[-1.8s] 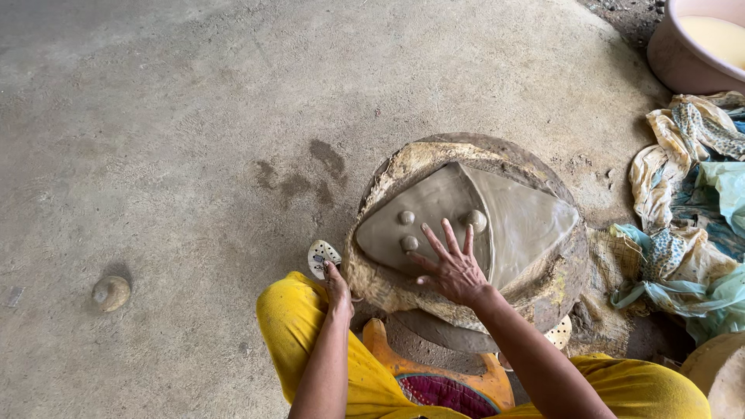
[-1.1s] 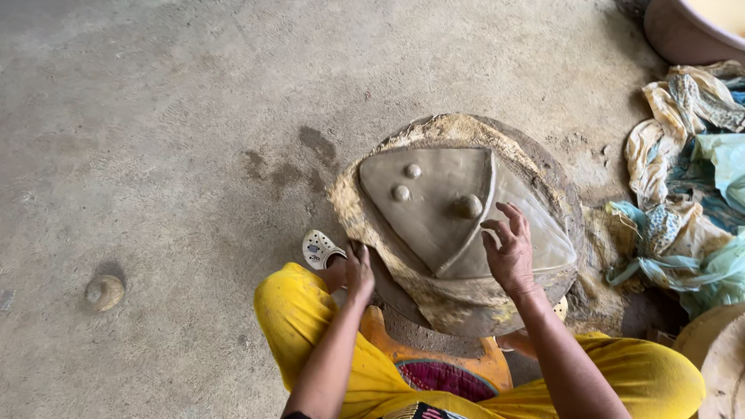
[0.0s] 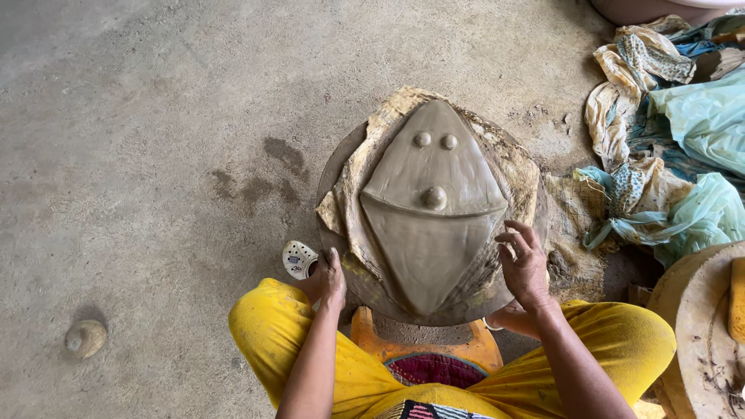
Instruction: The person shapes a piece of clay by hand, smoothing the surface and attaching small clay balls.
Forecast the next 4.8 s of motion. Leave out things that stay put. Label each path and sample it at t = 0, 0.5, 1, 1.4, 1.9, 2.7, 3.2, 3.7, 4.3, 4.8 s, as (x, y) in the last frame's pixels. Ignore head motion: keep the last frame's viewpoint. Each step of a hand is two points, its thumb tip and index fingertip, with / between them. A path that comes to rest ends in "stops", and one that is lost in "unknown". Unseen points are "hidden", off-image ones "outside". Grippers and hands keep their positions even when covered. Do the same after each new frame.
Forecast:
round turntable with burlap and diamond-shaped clay slab: (434, 212) (430, 215) (430, 222) (427, 225) (393, 214) (368, 218) (365, 236) (363, 236) (371, 243) (408, 237)
small piece of clay: hidden hidden hidden hidden hidden hidden hidden (556, 266) (563, 273) (618, 232)
left hand: (331, 248)/(322, 249) (324, 246)/(318, 249) (321, 251)/(318, 251) (318, 245)/(302, 249) (309, 233)/(303, 246) (283, 246)/(277, 265) (274, 256)/(266, 278) (275, 253)/(267, 278) (276, 253)/(272, 275) (292, 257)/(284, 273)
right hand: (502, 247)/(499, 239) (468, 191)/(469, 168) (459, 181)/(455, 160) (509, 166)/(509, 164) (657, 323)/(659, 316) (535, 267)/(533, 260) (523, 257)/(515, 241) (536, 282)/(550, 278) (559, 288)/(553, 296) (615, 244)/(614, 247)

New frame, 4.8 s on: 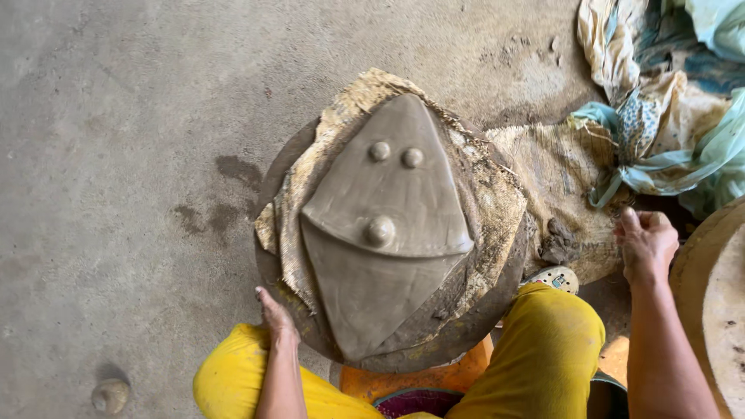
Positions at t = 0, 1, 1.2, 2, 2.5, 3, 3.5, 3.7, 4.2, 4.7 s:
round turntable with burlap and diamond-shaped clay slab: (388, 230) (388, 232) (388, 233) (390, 235) (394, 237) (307, 205) (361, 215) (366, 212) (376, 230) (374, 236)
small piece of clay: (626, 218) (346, 161) (344, 160) (355, 163) (348, 170) (348, 170) (348, 170) (348, 170) (348, 170) (322, 166)
left hand: (259, 290)/(263, 297) (269, 295)/(270, 290) (270, 295)/(269, 290) (269, 293)/(268, 287) (272, 295)/(275, 291) (199, 297)/(198, 302) (245, 282)/(236, 288) (244, 280)/(242, 279) (250, 296)/(249, 290) (254, 300)/(253, 294)
right hand: (629, 215)/(628, 216) (383, 154)/(379, 143) (382, 152)/(378, 144) (407, 169)/(392, 153) (401, 158)/(388, 140) (585, 333)/(579, 332) (573, 400)/(577, 404) (575, 402)/(598, 406) (651, 338)/(663, 348) (386, 171)/(367, 147)

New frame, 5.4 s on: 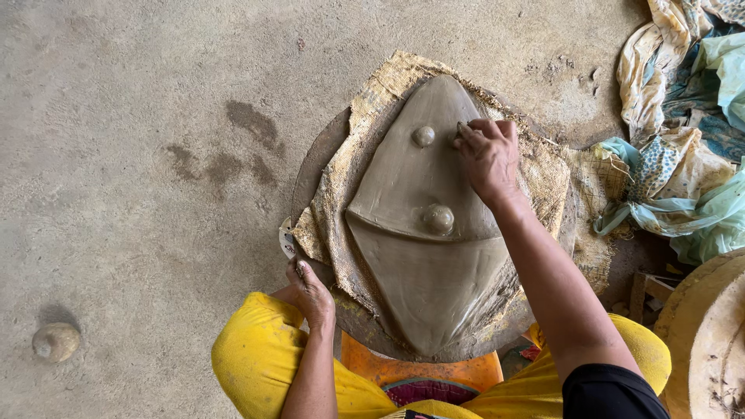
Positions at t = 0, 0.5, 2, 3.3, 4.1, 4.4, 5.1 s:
right hand: (457, 141)/(460, 128) (457, 141)/(458, 130) (468, 146)/(471, 139) (476, 163)/(461, 156) (468, 157)/(463, 137) (468, 156)/(463, 136) (447, 172)/(476, 135)

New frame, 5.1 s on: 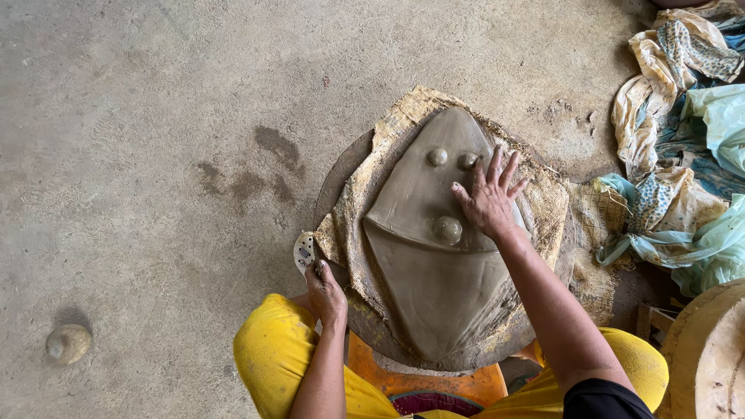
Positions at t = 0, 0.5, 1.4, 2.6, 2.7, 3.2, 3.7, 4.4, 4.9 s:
right hand: (453, 185)/(480, 154) (495, 147)/(491, 147) (478, 177)/(481, 153) (467, 170)/(470, 153) (463, 166)/(469, 153) (467, 161)/(469, 155) (456, 188)/(467, 160) (476, 174)/(482, 160) (461, 188)/(480, 160)

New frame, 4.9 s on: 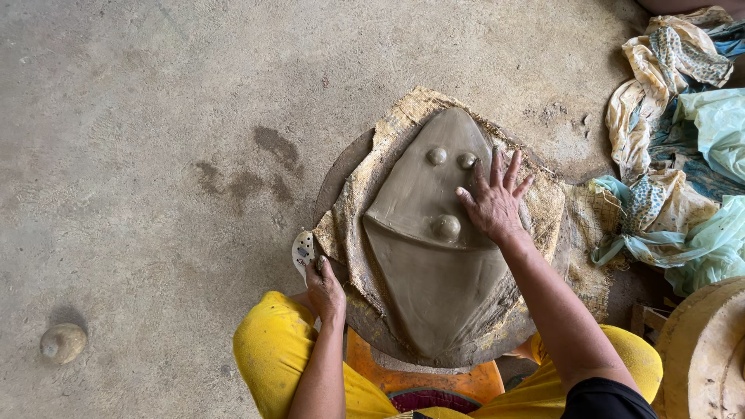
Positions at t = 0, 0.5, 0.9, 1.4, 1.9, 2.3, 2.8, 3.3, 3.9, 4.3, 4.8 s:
right hand: (458, 188)/(477, 160) (459, 182)/(472, 156) (454, 181)/(463, 159) (496, 151)/(495, 152) (481, 189)/(492, 153) (468, 220)/(470, 180) (491, 211)/(507, 174) (477, 218)/(478, 185) (434, 206)/(430, 173) (451, 199)/(453, 161) (430, 187)/(435, 151)

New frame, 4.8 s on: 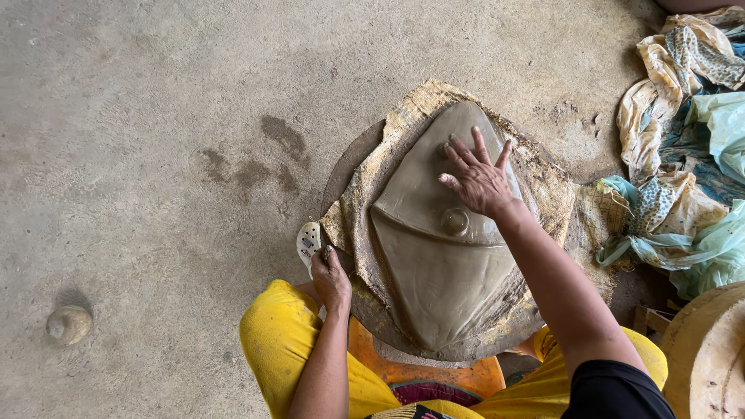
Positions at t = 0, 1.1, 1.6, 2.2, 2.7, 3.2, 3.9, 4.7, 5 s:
round turntable with burlap and diamond-shaped clay slab: (453, 228) (454, 229) (451, 229) (454, 230) (453, 228) (452, 225) (449, 222) (449, 209) (451, 208)
left hand: (330, 250)/(325, 251) (330, 249)/(327, 250) (329, 249)/(325, 251) (330, 248)/(327, 251) (329, 249)/(324, 250) (328, 245)/(323, 248) (328, 248)/(325, 252) (338, 278)/(330, 273) (362, 266)/(338, 270)
right hand: (437, 180)/(443, 144) (453, 162)/(450, 137) (434, 180)/(455, 155) (444, 180)/(462, 147) (448, 168)/(461, 161) (497, 200)/(499, 196) (454, 250)/(453, 229) (523, 280)/(554, 263) (526, 280)/(552, 262)

